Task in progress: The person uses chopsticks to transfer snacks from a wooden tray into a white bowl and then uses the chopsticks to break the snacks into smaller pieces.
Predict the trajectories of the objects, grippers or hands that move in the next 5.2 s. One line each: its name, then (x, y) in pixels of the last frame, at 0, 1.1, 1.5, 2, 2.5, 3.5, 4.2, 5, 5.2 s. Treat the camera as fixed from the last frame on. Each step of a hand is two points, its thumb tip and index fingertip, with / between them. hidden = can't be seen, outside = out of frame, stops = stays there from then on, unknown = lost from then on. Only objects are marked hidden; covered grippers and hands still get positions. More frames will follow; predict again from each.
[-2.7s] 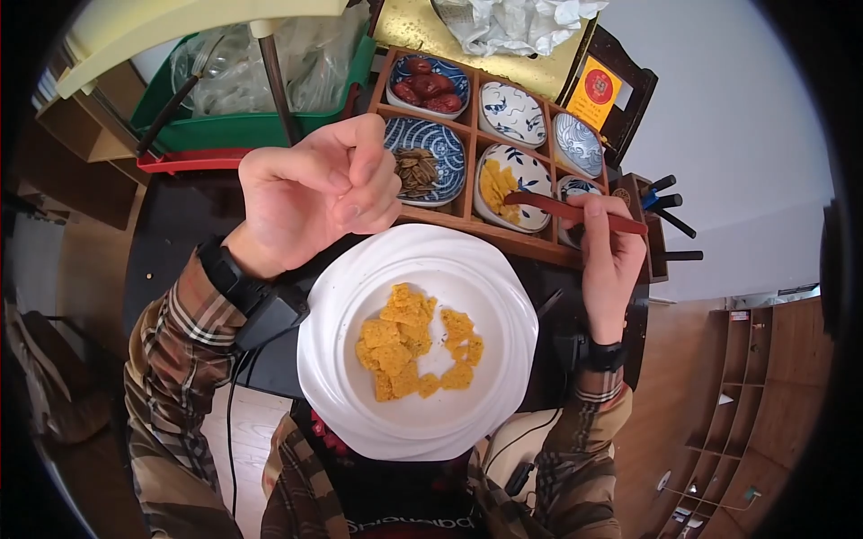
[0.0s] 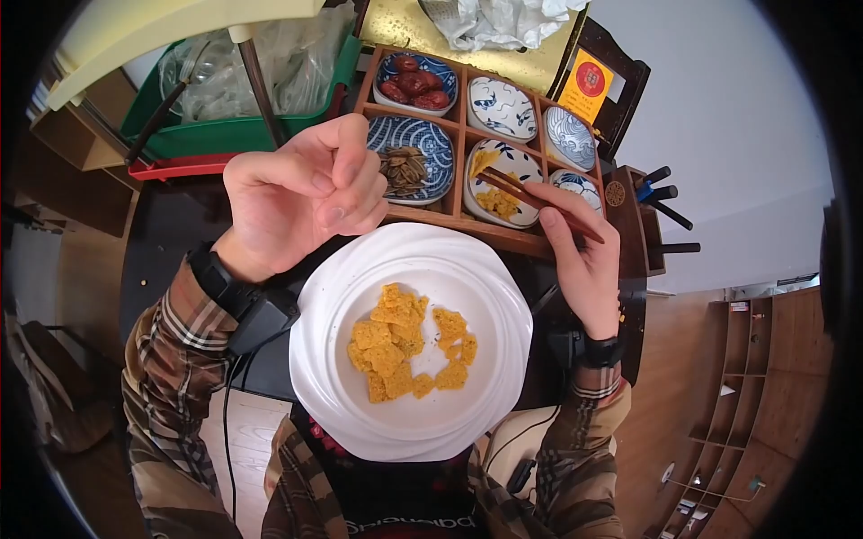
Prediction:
reddish-brown wooden tongs: (542, 203) (542, 205) (544, 209) (544, 210) (558, 208) (575, 214) (549, 211) (552, 202) (555, 210)
right hand: (545, 210)/(537, 188) (544, 209)/(536, 187) (552, 208)/(540, 195) (558, 205)/(540, 196) (580, 195)/(552, 193) (594, 203)/(590, 203) (552, 212)/(547, 199) (555, 208)/(547, 189) (563, 211)/(554, 192)

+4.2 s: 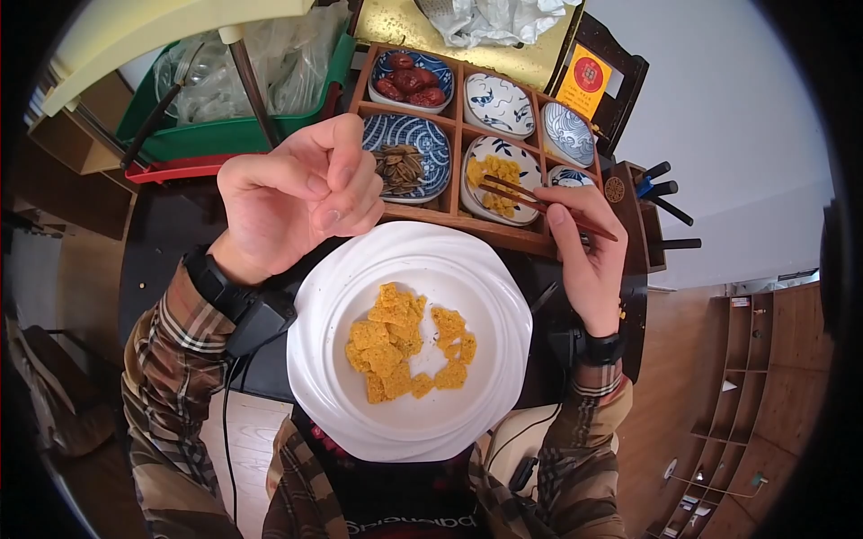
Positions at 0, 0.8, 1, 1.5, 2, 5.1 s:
reddish-brown wooden tongs: (547, 208) (551, 198) (554, 206) (535, 221) (538, 211) (496, 312)
right hand: (550, 208)/(546, 196) (553, 205)/(545, 185) (561, 207)/(552, 188) (536, 223)/(531, 204) (538, 219)/(534, 198) (490, 309)/(482, 305)

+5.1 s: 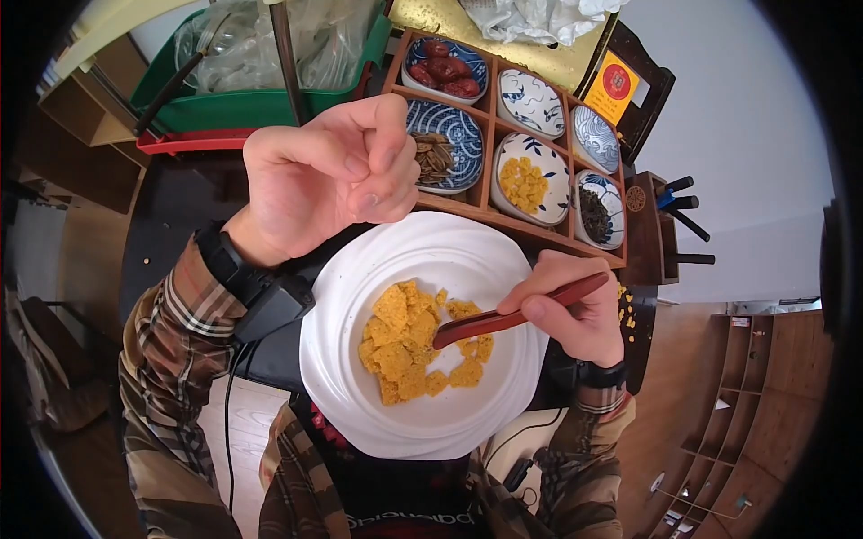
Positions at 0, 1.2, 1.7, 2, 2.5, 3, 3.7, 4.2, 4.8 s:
reddish-brown wooden tongs: (522, 313) (543, 321) (558, 297) (561, 292) (533, 323) (550, 286) (545, 342) (551, 321) (562, 310)
right hand: (516, 309)/(509, 305) (533, 311)/(529, 315) (555, 278)/(546, 291) (565, 279)/(554, 283) (527, 349)/(526, 323) (563, 283)/(552, 281) (554, 328)/(540, 324) (543, 318)/(538, 318) (566, 312)/(560, 305)

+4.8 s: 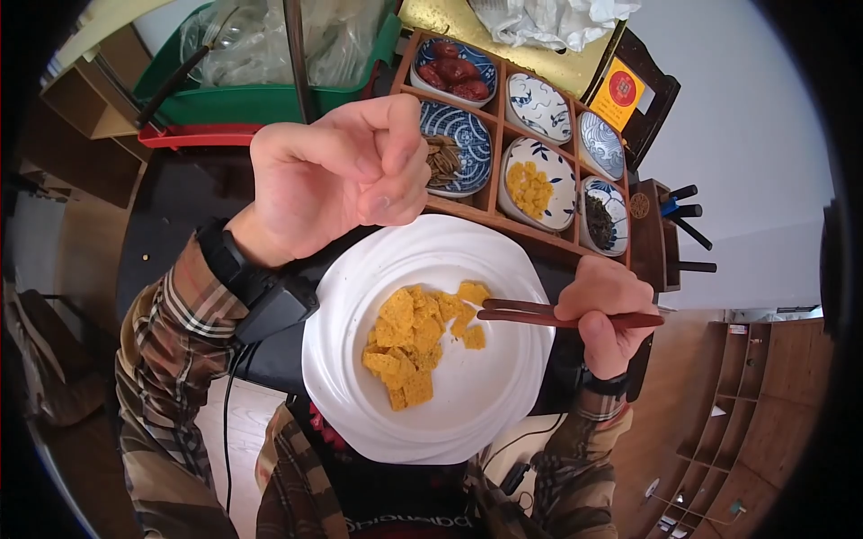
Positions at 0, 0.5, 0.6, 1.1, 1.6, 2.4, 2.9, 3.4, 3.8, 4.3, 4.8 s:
reddish-brown wooden tongs: (569, 317) (581, 309) (573, 315) (553, 313) (565, 306) (545, 296) (554, 304) (570, 307) (552, 321) (548, 315) (546, 304)
right hand: (573, 318)/(567, 311) (597, 309)/(583, 302) (582, 317)/(573, 308) (549, 319)/(549, 310) (577, 315)/(564, 299) (557, 306)/(543, 287) (581, 297)/(560, 293) (589, 288)/(568, 290) (549, 315)/(538, 316) (554, 308)/(541, 310) (551, 301)/(539, 297)

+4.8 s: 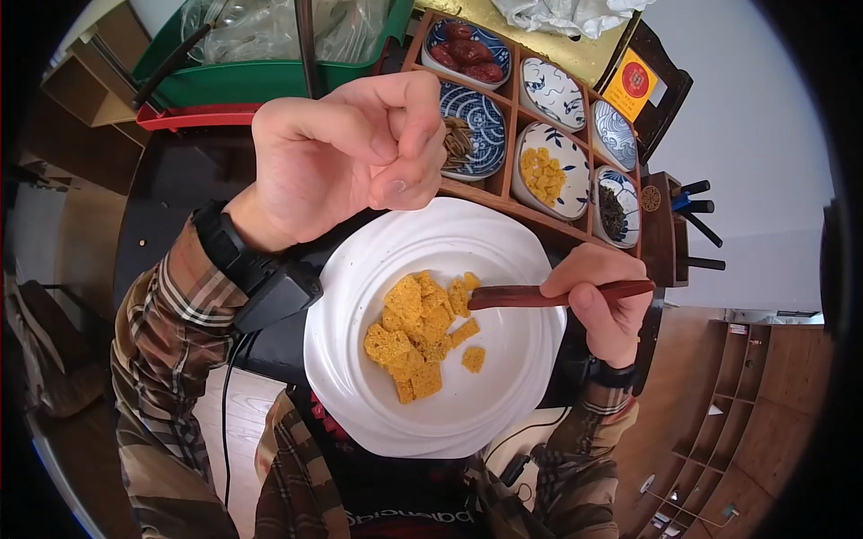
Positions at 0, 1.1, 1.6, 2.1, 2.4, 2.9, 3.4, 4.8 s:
reddish-brown wooden tongs: (561, 295) (551, 299) (544, 346) (558, 319) (563, 322) (556, 330) (554, 339) (571, 288)
right hand: (567, 292)/(554, 287) (564, 295)/(545, 294) (539, 345)/(539, 338) (559, 319)/(550, 314) (563, 314)/(551, 315) (542, 322)/(546, 320) (530, 338)/(541, 334) (537, 307)/(536, 282)

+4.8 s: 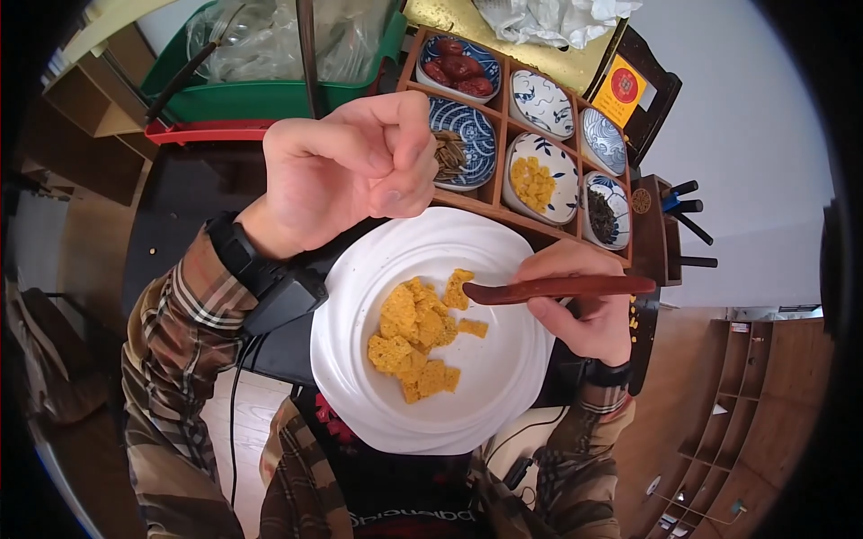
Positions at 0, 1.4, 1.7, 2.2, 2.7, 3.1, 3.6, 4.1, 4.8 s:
reddish-brown wooden tongs: (560, 287) (547, 345) (543, 358) (541, 367) (540, 363) (520, 383) (526, 369) (547, 338) (550, 340)
right hand: (529, 307)/(525, 282) (524, 353)/(517, 357) (536, 368)/(521, 364) (537, 381)/(521, 368) (521, 390)/(506, 363) (508, 403)/(487, 385) (505, 394)/(490, 364) (514, 338)/(507, 331) (505, 357)/(511, 332)

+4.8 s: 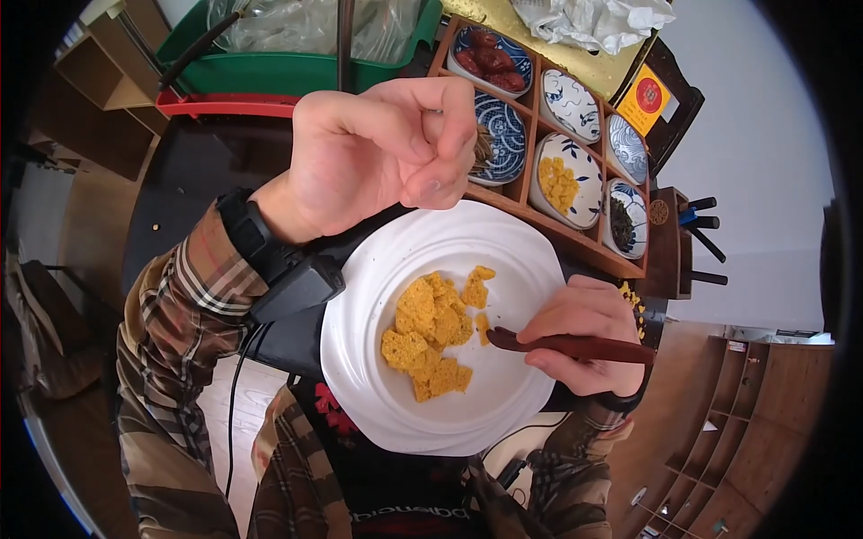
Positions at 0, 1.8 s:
reddish-brown wooden tongs: (570, 346) (558, 304)
right hand: (523, 360)/(532, 336) (549, 319)/(550, 296)

